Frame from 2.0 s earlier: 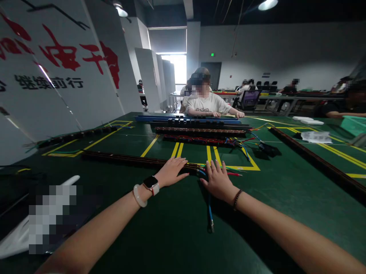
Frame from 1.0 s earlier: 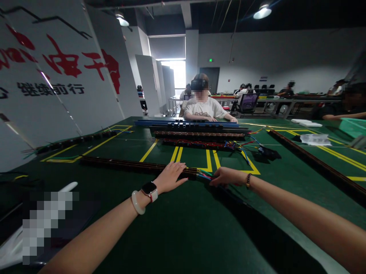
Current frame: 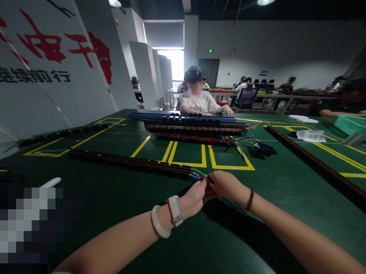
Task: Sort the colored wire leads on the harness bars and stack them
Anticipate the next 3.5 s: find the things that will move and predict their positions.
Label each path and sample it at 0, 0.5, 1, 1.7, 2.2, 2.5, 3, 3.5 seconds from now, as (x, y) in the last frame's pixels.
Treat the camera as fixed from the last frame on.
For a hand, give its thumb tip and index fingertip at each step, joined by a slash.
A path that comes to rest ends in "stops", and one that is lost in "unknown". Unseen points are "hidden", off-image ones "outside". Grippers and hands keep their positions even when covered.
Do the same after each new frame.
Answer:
right hand: (209, 181)/(211, 184) (208, 181)/(215, 189) (212, 176)/(217, 180) (211, 169)/(213, 168) (219, 200)/(208, 196) (212, 174)/(207, 175) (181, 156)/(187, 159) (207, 170)/(205, 166)

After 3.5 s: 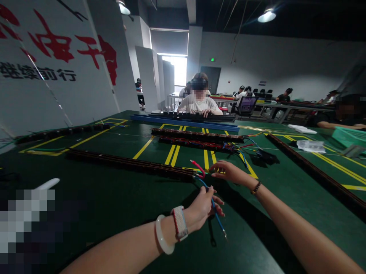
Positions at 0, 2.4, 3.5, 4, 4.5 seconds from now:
long harness bar with colored leads: (134, 164) (143, 161) hidden outside (342, 195)
left hand: (211, 189)/(215, 192) (208, 226)/(210, 226) (211, 221)/(207, 224) stops
right hand: (212, 176)/(210, 172) (160, 168)/(173, 160) unknown

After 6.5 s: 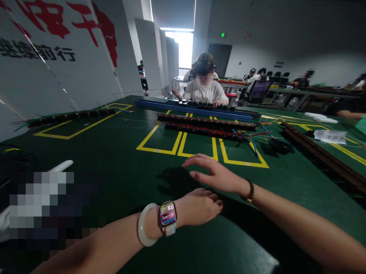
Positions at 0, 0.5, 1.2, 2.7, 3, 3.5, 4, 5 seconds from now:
harness bar with red, yellow, blue leads: (206, 123) (206, 123) (202, 121) (210, 153) (211, 153) (195, 159) (169, 158) (178, 161)
left hand: (219, 215)/(218, 207) (220, 206)/(214, 207) (218, 208)/(214, 206) (219, 208)/(214, 207) (220, 208)/(214, 207) (221, 208)/(215, 208) (218, 209)/(213, 209) (200, 174)/(201, 164)
right hand: (191, 174)/(183, 168) (223, 127)/(223, 118) (216, 129)/(222, 122) (216, 163)/(223, 156) (217, 159)/(219, 158) (199, 165)/(201, 162) (177, 169)/(178, 159) (247, 183)/(252, 184)

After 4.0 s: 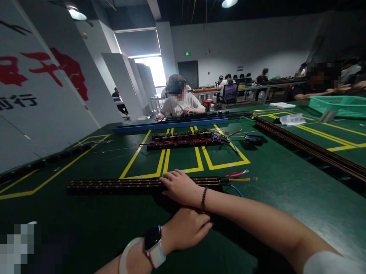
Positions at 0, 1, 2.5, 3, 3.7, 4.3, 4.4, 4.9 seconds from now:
harness bar with red, yellow, blue leads: (150, 184) (157, 186) (126, 189) (124, 191) (122, 191) (117, 193) (118, 194) (112, 196)
left hand: (209, 226)/(206, 226) (187, 191)/(186, 181) (143, 199)/(145, 186) (149, 199)/(149, 186) (201, 191)/(215, 194) (196, 189)/(203, 189) (196, 188)/(201, 188) (197, 188)/(203, 185)
right hand: (162, 194)/(161, 182) (232, 187)/(239, 186) (199, 204)/(192, 212) (198, 199)/(194, 203) (201, 194)/(199, 198) (199, 195)/(195, 191) (199, 197)/(193, 188) (198, 204)/(191, 189)

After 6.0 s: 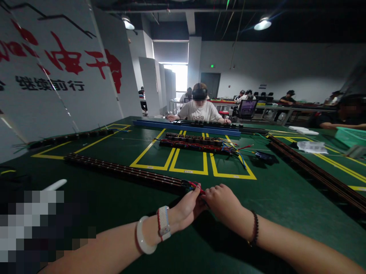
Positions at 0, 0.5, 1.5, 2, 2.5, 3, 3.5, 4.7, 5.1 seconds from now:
left hand: (201, 187)/(204, 192) (202, 186)/(209, 193) (202, 191)/(207, 199) (199, 192)/(205, 198) (200, 192)/(204, 202) (200, 194)/(205, 200) (199, 191)/(201, 204) (201, 200)/(205, 213) (201, 197)/(204, 210)
right hand: (208, 198)/(207, 199) (203, 189)/(210, 199) (203, 209)/(204, 198) (206, 185)/(202, 184) (177, 167)/(181, 172) (194, 164)/(192, 168) (205, 185)/(208, 191) (190, 192)/(183, 181) (208, 176)/(202, 170)

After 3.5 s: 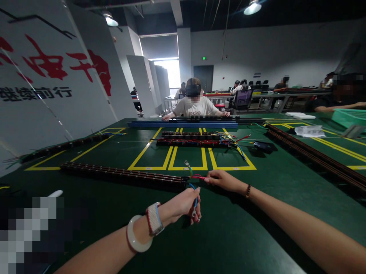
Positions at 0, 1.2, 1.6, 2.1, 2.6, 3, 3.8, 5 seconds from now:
left hand: (198, 186)/(201, 199) (201, 195)/(205, 208) (201, 192)/(205, 205) (202, 191)/(208, 200) (203, 185)/(210, 192) (203, 189)/(202, 192) unknown
right hand: (205, 179)/(208, 185) (188, 189)/(180, 178) (206, 170)/(200, 165) (208, 193)/(202, 186) (206, 194)/(207, 201) (203, 199)/(201, 192) (207, 195)/(203, 192) (205, 179)/(210, 187)

